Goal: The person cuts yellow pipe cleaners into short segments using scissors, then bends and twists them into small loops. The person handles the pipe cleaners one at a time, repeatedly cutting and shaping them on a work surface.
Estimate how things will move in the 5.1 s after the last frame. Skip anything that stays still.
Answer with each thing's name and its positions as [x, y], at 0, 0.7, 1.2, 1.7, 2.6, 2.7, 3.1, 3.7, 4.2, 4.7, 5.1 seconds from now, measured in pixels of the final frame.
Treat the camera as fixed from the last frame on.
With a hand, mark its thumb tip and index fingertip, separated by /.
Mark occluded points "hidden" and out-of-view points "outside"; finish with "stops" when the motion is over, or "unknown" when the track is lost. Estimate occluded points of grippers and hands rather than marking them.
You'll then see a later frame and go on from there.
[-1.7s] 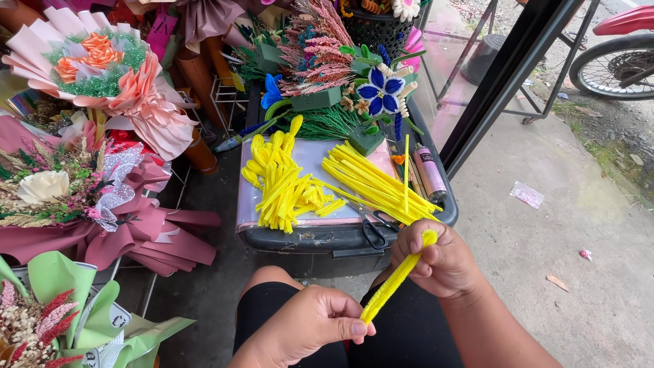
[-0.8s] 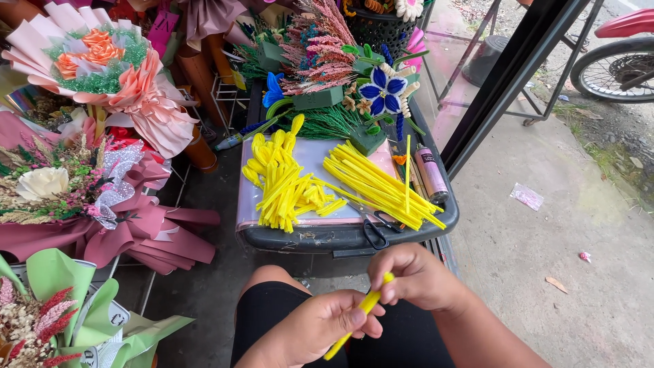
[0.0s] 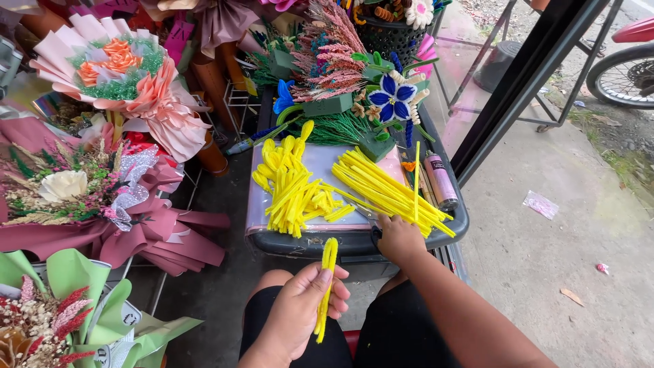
black-handled scissors: [375, 229] [385, 204] [363, 273] [363, 258] [376, 235] [375, 229] [376, 226] stops
folded yellow pipe cleaner: [325, 289] [323, 268] [305, 226] [326, 234] [284, 263] [283, 264] [284, 260] [308, 258] [288, 211] hidden hidden
left hand: [330, 271]/[347, 276] [328, 262]/[345, 265] [308, 228]/[320, 237] [327, 244]/[331, 237] [288, 249]/[298, 245] [288, 254]/[298, 248] [287, 250]/[298, 244] [305, 249]/[313, 246] [279, 252]/[284, 243] [290, 257]/[299, 249] [300, 258]/[309, 254]
right hand: [381, 237]/[379, 216] [391, 220]/[383, 195] [389, 291]/[337, 279] [389, 263]/[339, 270] [363, 251]/[378, 244] [374, 244]/[383, 237] [357, 238]/[362, 219] [314, 275]/[312, 285] [297, 189]/[291, 200] [366, 209]/[372, 200] [399, 210]/[402, 209]

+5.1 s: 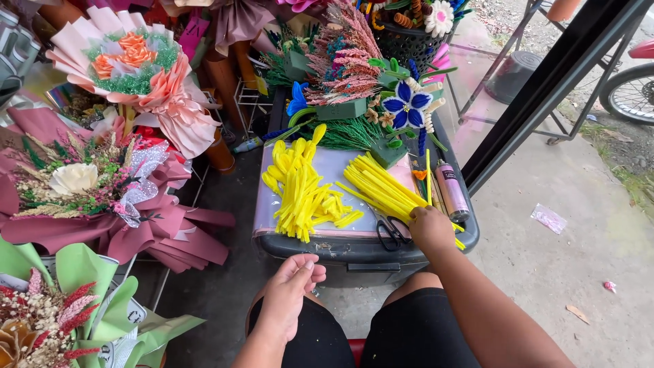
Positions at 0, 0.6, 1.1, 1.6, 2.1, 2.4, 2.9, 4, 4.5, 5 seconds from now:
yellow pipe cleaner: [428, 182] [430, 185] [397, 142] [358, 230] [345, 227] [354, 226] [377, 235] [371, 241] [320, 229] [320, 230]
left hand: [309, 264]/[318, 260] [312, 264]/[323, 261] [331, 271]/[330, 254] [317, 265]/[324, 270] [349, 271]/[356, 257] [364, 285]/[364, 259] [364, 280]/[376, 280] [386, 296]/[388, 297] [356, 264]/[357, 253] [363, 272]/[362, 264]
right hand: [409, 219]/[412, 217] [423, 216]/[426, 213] [440, 206]/[436, 194] [406, 239]/[398, 224] [359, 268]/[361, 270] [355, 272]/[347, 261] [366, 241]/[367, 244] [375, 227]/[366, 218] [377, 247]/[355, 240] [360, 279]/[363, 273]

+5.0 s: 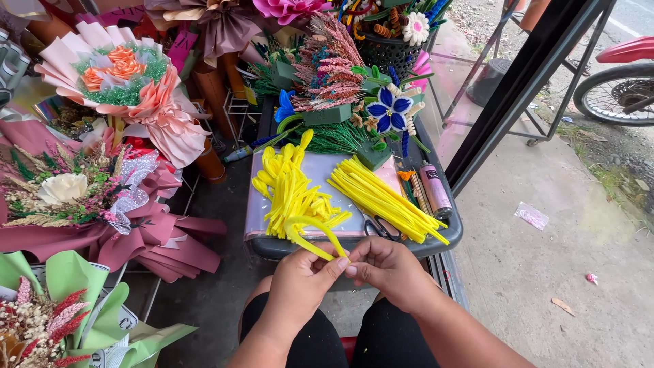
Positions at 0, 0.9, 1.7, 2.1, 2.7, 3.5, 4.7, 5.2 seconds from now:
black-handled scissors: [374, 226] [374, 226] [374, 226] [374, 226] [374, 226] [373, 223] [388, 230] [361, 267]
yellow pipe cleaner: [307, 226] [318, 217] [325, 214] [336, 205] [312, 220] [280, 209] [288, 224] [321, 233]
left hand: [347, 261]/[347, 255] [353, 272]/[353, 268] [353, 272]/[354, 266] [353, 263]/[356, 259] [356, 273]/[357, 270] [312, 263]/[315, 265] [304, 276]/[303, 278] [326, 285]/[322, 283]
right hand: [346, 270]/[349, 265] [360, 305]/[356, 283] [352, 309]/[354, 287] [347, 292]/[354, 279] [352, 283]/[358, 268] [383, 236]/[380, 223] [384, 252]/[373, 237] [375, 283]/[339, 281]

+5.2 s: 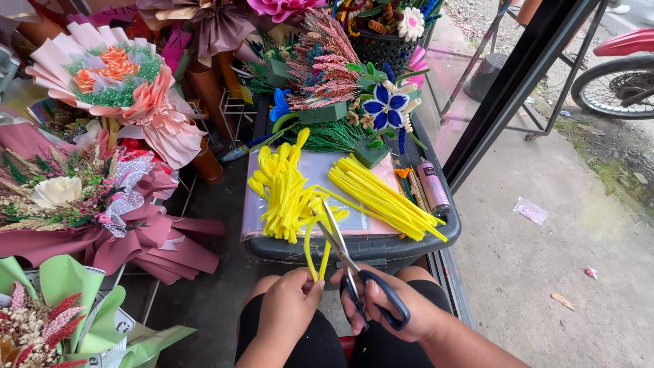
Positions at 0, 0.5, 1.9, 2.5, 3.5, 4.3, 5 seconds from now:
black-handled scissors: [353, 269] [355, 257] [361, 254] [361, 255] [415, 202] [411, 186] [420, 195]
yellow pipe cleaner: [317, 233] [330, 242] [333, 241] [334, 242] [306, 264] [309, 262] [366, 257]
straight yellow pipe cleaner segment: hidden hidden hidden hidden [287, 264] [293, 262] [314, 246]
left hand: [323, 285]/[318, 283] [331, 285]/[328, 285] [331, 280]/[329, 275] [331, 283]/[328, 277] [311, 299]/[310, 305] [313, 297]/[311, 301] [328, 272]/[333, 276]
right hand: [370, 283]/[335, 281] [374, 273]/[333, 269] [384, 276]/[336, 264] [384, 279]/[338, 265] [398, 206]/[413, 191] [415, 203]/[423, 187] [363, 258]/[365, 263]

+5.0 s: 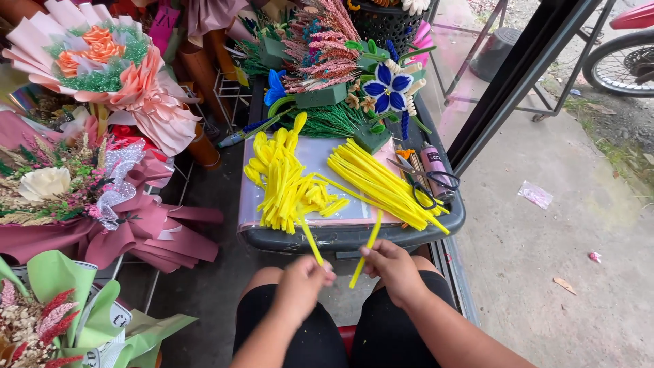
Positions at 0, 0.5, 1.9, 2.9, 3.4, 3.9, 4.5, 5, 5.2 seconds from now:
yellow pipe cleaner: [366, 249] [383, 271] [379, 290] [377, 343] [374, 342] [368, 334] [355, 317] [353, 309] [349, 307]
straight yellow pipe cleaner segment: [311, 240] hidden [307, 177] stops
left hand: [326, 266]/[331, 269] [322, 263]/[318, 245] [338, 316]/[341, 293] [378, 337]/[369, 327] [378, 338]/[370, 326] [367, 319]/[371, 319] [352, 305]/[357, 301] [348, 302]/[349, 296] [346, 300]/[344, 296]
right hand: [363, 250]/[365, 256] [379, 272]/[379, 275] [397, 286]/[387, 280] [385, 342]/[387, 331] [378, 347]/[377, 336] [382, 340]/[358, 345] [369, 337]/[348, 341] [367, 332]/[356, 339] [359, 327]/[352, 335]

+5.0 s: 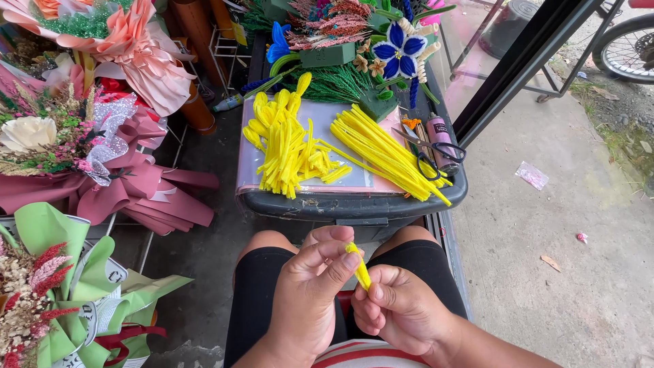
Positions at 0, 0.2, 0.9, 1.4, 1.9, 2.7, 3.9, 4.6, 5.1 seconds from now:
yellow pipe cleaner: [359, 266] [353, 264] [340, 172] stops
short yellow pipe cleaner segment: hidden hidden hidden hidden hidden [295, 237] [352, 259] [346, 270] [339, 276]
left hand: [355, 258]/[356, 253] [352, 257]/[350, 253] [298, 247]/[302, 235] [298, 255]/[305, 248] [299, 256]/[307, 252] [301, 234]/[302, 216] [347, 259]/[345, 251] [359, 266]/[356, 262] [358, 270]/[359, 277]
right hand: [371, 289]/[359, 296] [362, 284]/[354, 292] [348, 168]/[358, 177] [315, 168]/[307, 161] [322, 168]/[299, 148] [318, 263]/[323, 258] [347, 276]/[347, 275] [344, 277]/[356, 285] [362, 279]/[358, 267]

